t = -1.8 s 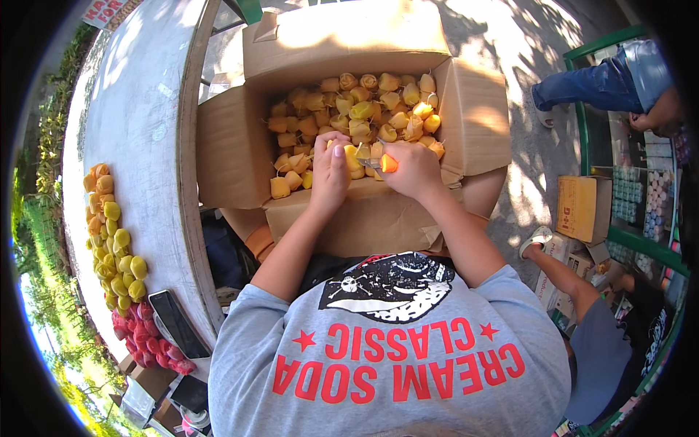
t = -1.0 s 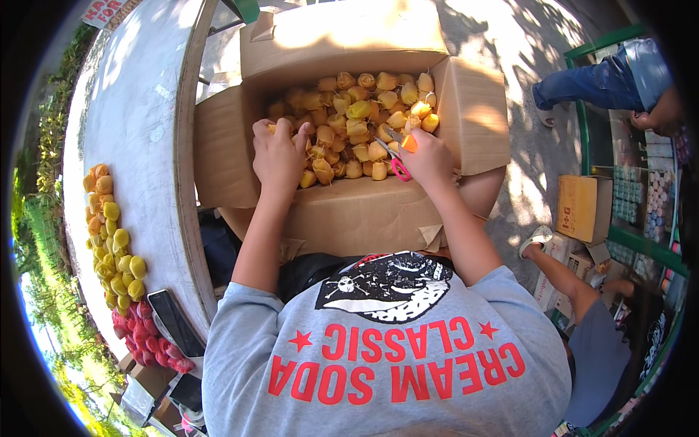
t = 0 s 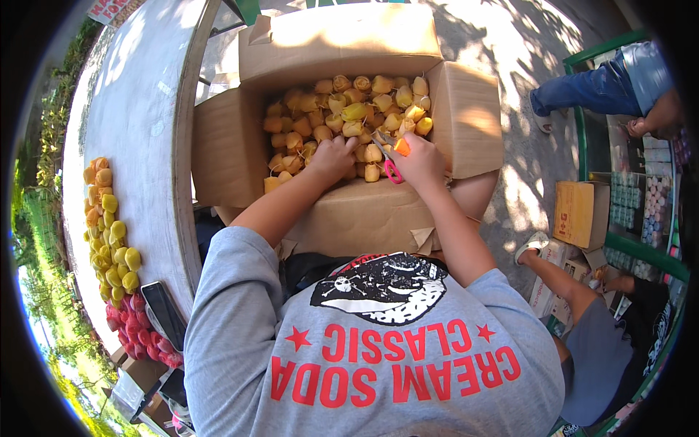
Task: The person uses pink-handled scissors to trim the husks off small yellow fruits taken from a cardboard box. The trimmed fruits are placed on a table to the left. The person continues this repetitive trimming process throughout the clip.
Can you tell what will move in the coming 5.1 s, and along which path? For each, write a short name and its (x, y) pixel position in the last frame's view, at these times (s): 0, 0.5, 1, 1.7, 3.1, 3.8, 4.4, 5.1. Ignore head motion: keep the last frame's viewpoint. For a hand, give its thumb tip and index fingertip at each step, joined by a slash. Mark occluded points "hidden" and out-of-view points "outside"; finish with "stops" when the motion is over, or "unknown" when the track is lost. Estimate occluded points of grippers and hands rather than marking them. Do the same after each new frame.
orange utility knife: (401, 146) (381, 148) (364, 162) (378, 155) (374, 167) (357, 159) (392, 117) (395, 134)
pink-handled scissors: (388, 164) (388, 164) (388, 164) (388, 164) (388, 164) (388, 164) (388, 164) (369, 151)
handful of yellow rosebud-shaped pieces: (315, 153) (335, 165) (353, 161) (350, 160) (349, 164) (337, 176) (331, 161) (323, 155)
left hand: (342, 162)/(341, 160) (335, 148)/(337, 150) (367, 179)/(360, 143) (366, 170)/(353, 151) (360, 173)/(346, 157) (339, 142)/(355, 156) (317, 131)/(341, 148) (307, 131)/(330, 130)
right hand: (391, 150)/(404, 146) (358, 156)/(359, 144) (371, 169)/(362, 144) (376, 158)/(387, 152) (381, 171)/(388, 164) (347, 169)/(343, 142) (388, 124)/(398, 106) (387, 167)/(392, 147)

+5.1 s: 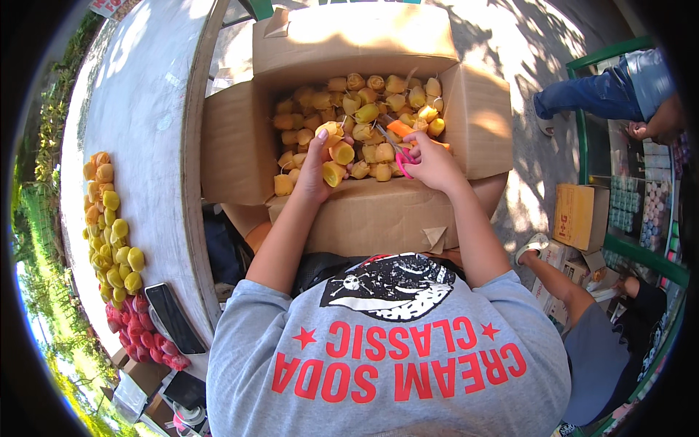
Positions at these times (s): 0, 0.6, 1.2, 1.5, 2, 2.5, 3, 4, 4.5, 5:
pink-handled scissors: (400, 154) (373, 160) (368, 158) (367, 155) (365, 156) (328, 148) (341, 115) (373, 172) (366, 168) (397, 149)
handful of yellow rosebud-shaped pieces: (336, 154) (340, 151) (341, 160) (341, 160) (341, 160) (262, 153) (298, 177) (342, 177) (338, 176) (311, 159)
pale orange rosebud-shaped piece: hidden hidden hidden hidden hidden hidden (320, 134) (349, 144) (340, 141) (307, 123)
left hand: (322, 129)/(343, 128) (343, 139)/(344, 123) (338, 139)/(354, 148) (334, 140)/(353, 150) (332, 139)/(354, 150) (235, 139)/(255, 119) (285, 141)/(296, 150) (345, 145)/(352, 135) (332, 142)/(345, 134) (296, 118)/(321, 122)
right hand: (399, 167)/(404, 147) (368, 169)/(370, 158) (361, 161)/(359, 160) (370, 153)/(358, 157) (368, 152)/(356, 157) (325, 154)/(331, 132) (324, 128)/(329, 113) (362, 158)/(358, 177) (371, 147)/(356, 164) (388, 155)/(401, 142)

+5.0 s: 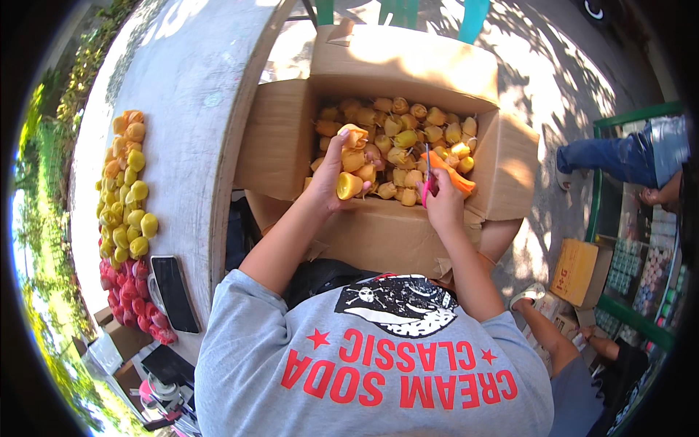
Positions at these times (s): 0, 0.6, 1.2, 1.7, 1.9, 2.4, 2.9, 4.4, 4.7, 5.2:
pink-handled scissors: (428, 179) (427, 179) (423, 184) (415, 186) (416, 185) (418, 185) (421, 181) (411, 196) (409, 197) (448, 186)
handful of yellow rosebud-shaped pieces: (352, 172) (192, 130) (117, 131) (124, 129) (126, 128) (134, 126) stops
pale orange rosebud-shaped piece: (353, 137) (221, 81) (126, 119) (136, 114) (141, 112) (155, 106) stops
yellow rosebud-shaped piece: hidden hidden hidden hidden hidden hidden (360, 141) (386, 156) (380, 160) hidden
left hand: (344, 129)/(364, 138) (226, 77)/(227, 77) (128, 123)/(120, 114) (138, 113)/(133, 103) (151, 84)/(146, 69) (334, 176)/(339, 162) (365, 150)/(360, 134) (382, 158)/(384, 146) (387, 171)/(375, 150) (352, 160)/(355, 133)
right hand: (417, 183)/(431, 174) (416, 188)/(426, 179) (416, 193)/(426, 185) (408, 194)/(418, 185) (408, 191)/(423, 183) (406, 190)/(423, 185) (409, 183)/(422, 182) (400, 202)/(421, 190) (400, 201)/(417, 189) (437, 182)/(457, 174)

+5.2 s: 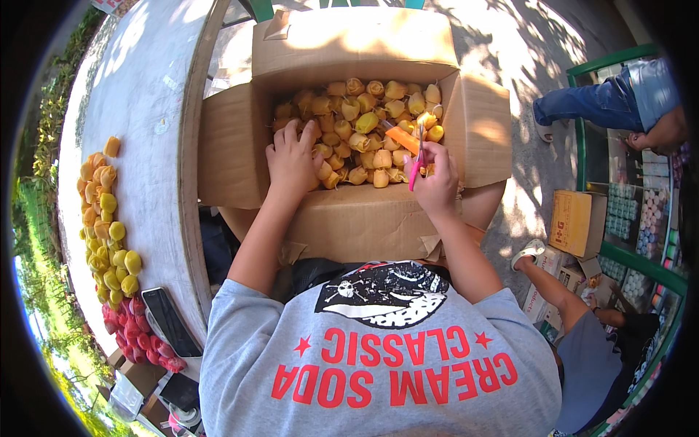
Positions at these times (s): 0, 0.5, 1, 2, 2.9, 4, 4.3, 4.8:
pink-handled scissors: (418, 160) (446, 161) stops
left hand: (314, 152)/(311, 124) (401, 176)/(412, 168) (353, 170)/(357, 160) (391, 161)/(396, 150) (389, 143)/(399, 153) (399, 175)/(398, 167) (396, 174)/(401, 158) (325, 158)/(334, 152)
right hand: (405, 157)/(424, 145) (438, 157)/(456, 145) stops

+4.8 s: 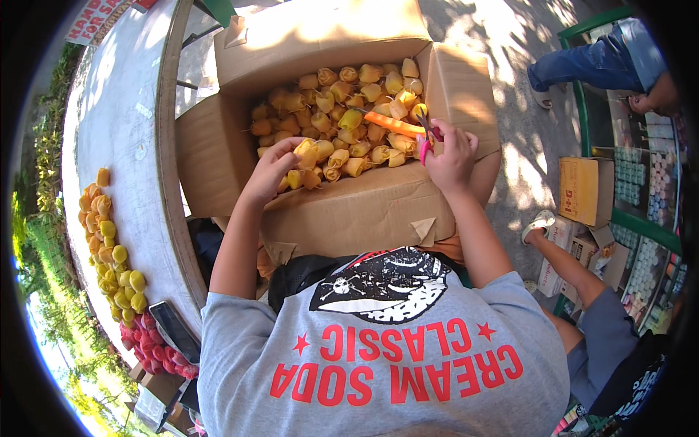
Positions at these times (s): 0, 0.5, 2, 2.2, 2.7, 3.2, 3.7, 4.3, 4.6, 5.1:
left hand: (302, 154)/(313, 147) (375, 148)/(374, 138) (377, 156)/(374, 152) (378, 161)/(385, 160) (358, 167)/(355, 162) (334, 161)/(330, 149) (379, 168)/(382, 163) (380, 166)/(381, 162) (383, 163)/(387, 157) (388, 163)/(384, 162)

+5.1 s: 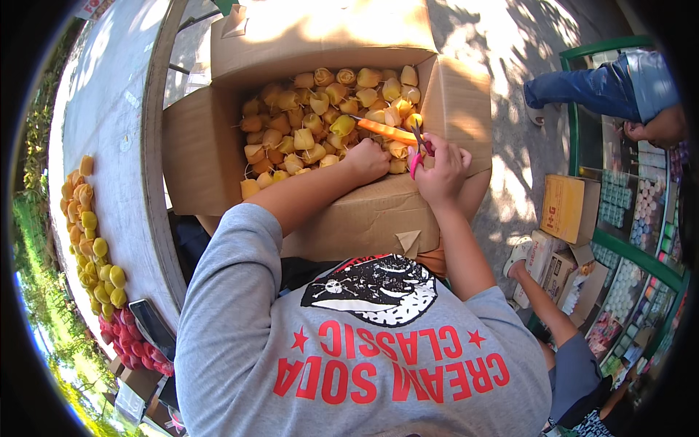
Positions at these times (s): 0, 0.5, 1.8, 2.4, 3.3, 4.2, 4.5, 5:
pink-handled scissors: (418, 152) (417, 152) (397, 145) (423, 156) (432, 158) (442, 158) (439, 160) (433, 157)
left hand: (376, 169)/(372, 168) (364, 168)/(369, 164) (234, 128)/(232, 123) (373, 166)/(371, 164) (378, 170)/(381, 164) (388, 170)/(400, 167) (387, 168)/(400, 165) (362, 176)/(366, 150)
right hand: (412, 148)/(428, 134) (411, 148)/(427, 135) (397, 149)/(411, 127) (410, 146)/(435, 132) (418, 149)/(441, 133) (426, 151)/(449, 138) (425, 150)/(449, 137) (419, 149)/(443, 134)

